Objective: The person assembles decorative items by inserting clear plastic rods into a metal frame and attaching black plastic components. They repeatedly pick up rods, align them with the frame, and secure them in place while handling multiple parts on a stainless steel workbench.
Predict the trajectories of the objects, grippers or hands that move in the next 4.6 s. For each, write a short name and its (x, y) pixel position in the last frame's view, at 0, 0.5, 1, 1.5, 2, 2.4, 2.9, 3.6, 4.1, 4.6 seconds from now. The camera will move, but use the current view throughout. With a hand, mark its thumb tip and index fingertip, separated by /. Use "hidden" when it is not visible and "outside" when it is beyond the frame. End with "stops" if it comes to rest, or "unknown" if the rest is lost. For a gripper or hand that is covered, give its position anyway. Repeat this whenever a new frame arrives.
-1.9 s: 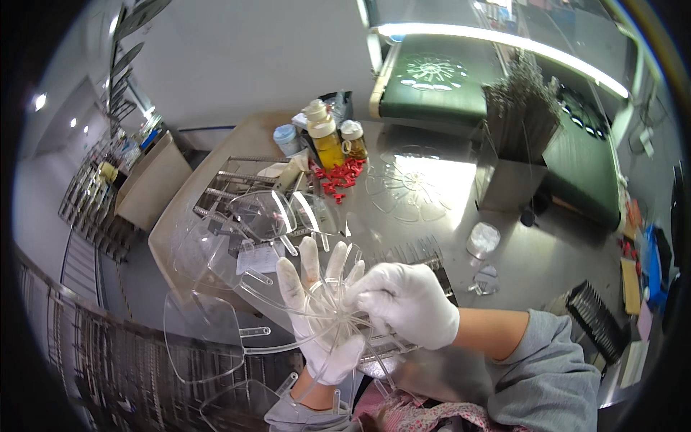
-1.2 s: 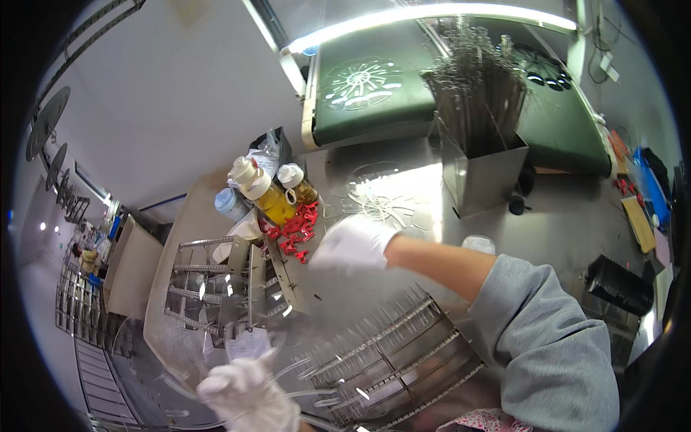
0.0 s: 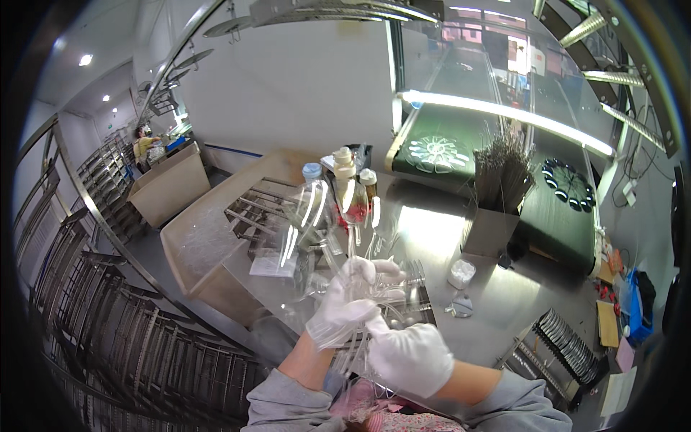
clear plastic lens wheel: (345, 294) (394, 319) (390, 327) (379, 317) (375, 330) (384, 340) (369, 327) (382, 321) (381, 331) (387, 351)
clear plastic lens wheel: (354, 300) (375, 321) (369, 332) (362, 324) (346, 344) (353, 350) (314, 335) stops
stack of clear lenses: hidden hidden hidden (460, 291) (454, 280) (439, 289) (420, 293) (453, 239) (500, 233) (523, 249)
left hand: (374, 307)/(370, 277) (434, 309)/(429, 281) (421, 351)/(417, 314) (396, 355)/(400, 325) (382, 375)/(390, 346) (385, 376)/(405, 350) (358, 371)/(374, 317) (389, 372)/(409, 332) (403, 421)/(369, 392) outside/(390, 421)
right hand: (385, 344)/(374, 310) (434, 282)/(441, 269) (454, 289)/(454, 280) (448, 297)/(455, 267) (431, 296)/(444, 253) (423, 303)/(431, 271) (405, 305)/(418, 268) (438, 259)/(451, 207) (469, 259)/(504, 168) (479, 277)/(522, 171)

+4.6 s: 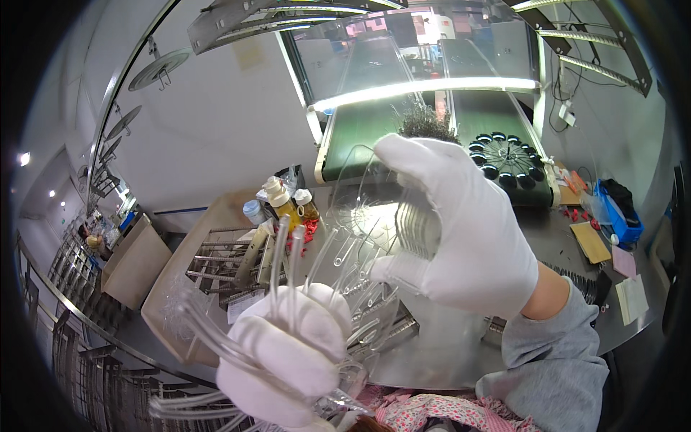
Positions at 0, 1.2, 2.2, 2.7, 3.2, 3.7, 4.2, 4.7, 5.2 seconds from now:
clear plastic lens wheel: (297, 359) (324, 261) (297, 287) (328, 307) (355, 320) (344, 315) (340, 310) (325, 317) (318, 322)
clear plastic lens wheel: (300, 362) (328, 262) (300, 290) (329, 310) (356, 322) (348, 317) (344, 312) (328, 319) (321, 323)
stack of clear lenses: (417, 225) hidden (376, 248) (382, 239) (389, 228) (398, 215) (393, 211) (365, 239) (390, 273)
left hand: (355, 429)/(315, 419) (354, 311)/(297, 234) (280, 325)/(204, 234) (267, 280)/(350, 230) (309, 333)/(379, 273) (367, 340)/(381, 293) (357, 345)/(373, 302) (333, 355)/(345, 297) (330, 336)/(343, 318)
right hand: (387, 266)/(382, 152) (378, 236)/(364, 210) (359, 268)/(369, 226) (321, 192)/(296, 184) (312, 213)/(296, 208) (389, 234)/(360, 214) (383, 244)/(366, 204) (375, 251)/(355, 216) (398, 293)/(381, 276)

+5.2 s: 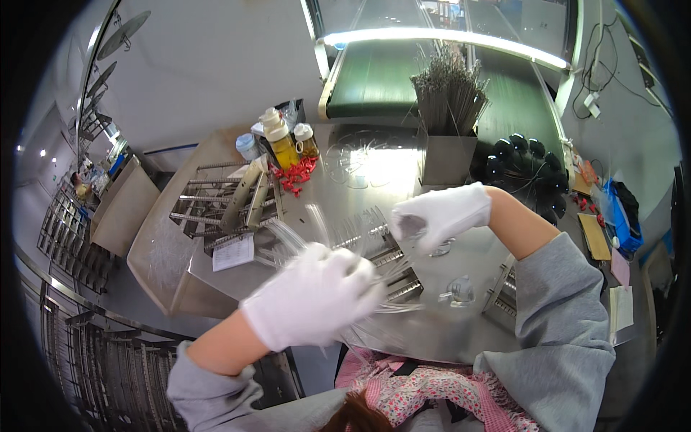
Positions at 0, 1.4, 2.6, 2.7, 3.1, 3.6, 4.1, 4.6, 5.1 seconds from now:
stack of clear lenses: (410, 226) (434, 195) (362, 276) (359, 278) (361, 306) (340, 277) (352, 280) (461, 287) (432, 295)
single clear lens: (459, 291) (459, 291) hidden hidden hidden hidden hidden (450, 287) (434, 299)
left hand: (337, 300)/(356, 278) (320, 319)/(300, 286) (343, 287)/(340, 281) (348, 288)/(345, 282) (359, 305)/(355, 280) (322, 297)/(319, 273) (316, 318)/(301, 278) (355, 308)/(355, 262) (379, 316)/(344, 272)
right hand: (419, 251)/(397, 229) (420, 204)/(434, 179) (365, 299)/(346, 273) (365, 305)/(343, 272) (361, 335)/(338, 299) (342, 301)/(332, 280) (357, 294)/(343, 290) (458, 302)/(452, 274) (426, 312)/(424, 296)

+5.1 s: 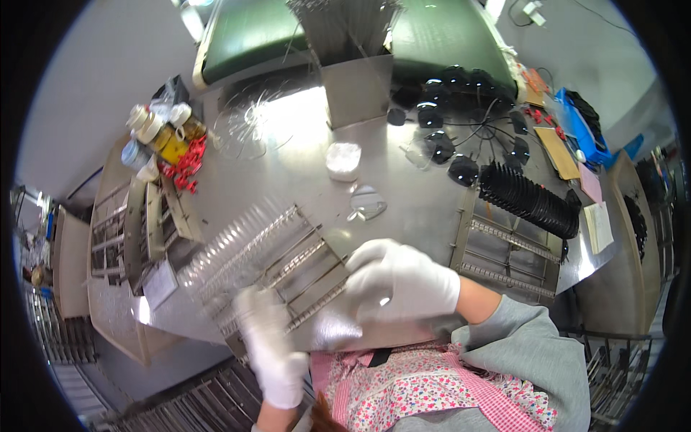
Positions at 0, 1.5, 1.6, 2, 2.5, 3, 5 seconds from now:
stack of clear lenses: (373, 289) (303, 266) (307, 259) (338, 245) hidden hidden hidden
left hand: (306, 360)/(256, 292) (272, 321)/(245, 285) (271, 322)/(244, 285) (330, 303)/(290, 249) (345, 274)/(325, 224) (235, 358)/(192, 346) (336, 271)/(323, 229)
right hand: (371, 313)/(362, 295) (319, 281)/(305, 283) (323, 276)/(309, 277) (364, 259)/(333, 247) (361, 234)/(350, 179) (296, 362)/(275, 345) (477, 109)/(468, 100)

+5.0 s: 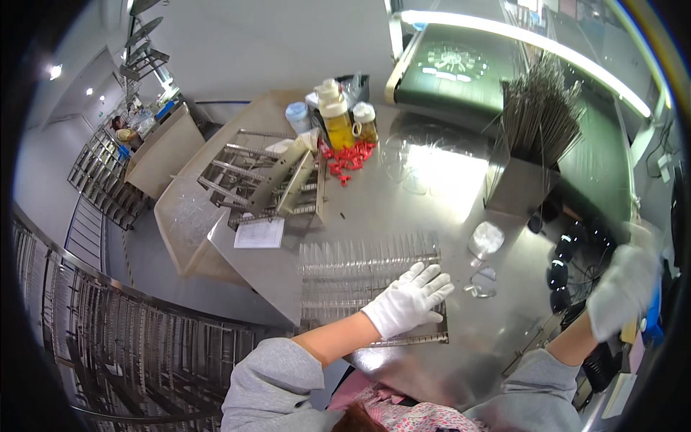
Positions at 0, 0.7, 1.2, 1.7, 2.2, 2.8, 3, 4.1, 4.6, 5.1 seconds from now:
thin metal wire rod: hidden hidden (550, 98) (224, 298) (277, 300) (316, 303) (316, 301) hidden hidden hidden
left hand: (434, 322)/(448, 285) (327, 310)/(326, 284) (278, 305)/(270, 287) (243, 296)/(246, 293) (279, 296)/(284, 297) (281, 294)/(288, 300) (256, 298)/(260, 294) (303, 315)/(297, 304) (307, 325)/(294, 313) (305, 321)/(294, 309)
right hand: (607, 258)/(606, 251) (533, 105)/(535, 104) (539, 39)/(544, 38) (332, 372)/(320, 331) (337, 341)/(316, 295) (378, 338)/(358, 295) (406, 336)/(394, 291) (443, 301)/(436, 281) (447, 323)/(442, 307) (455, 310)/(442, 298)

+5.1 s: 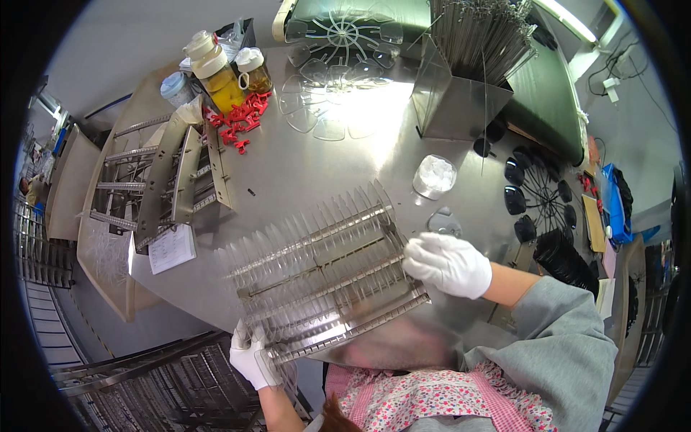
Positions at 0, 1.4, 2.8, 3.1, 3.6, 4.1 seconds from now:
clear plastic lens wheel: (335, 99) (335, 99) (335, 99) (335, 99) (318, 107) (491, 351)
clear plastic lens wheel: (345, 32) (345, 32) (246, 315) (183, 338) (92, 275) (437, 297)
left hand: (259, 328)/(242, 318) (260, 324)/(251, 330) (334, 380)/(133, 208) (268, 393)/(150, 205) (106, 309)/(99, 255) outside/(648, 208)
right hand: (421, 270)/(404, 263) (383, 154)/(383, 151) (286, 274)/(267, 283) (263, 244)/(286, 245) (337, 109)/(332, 100) (496, 357)/(531, 384)

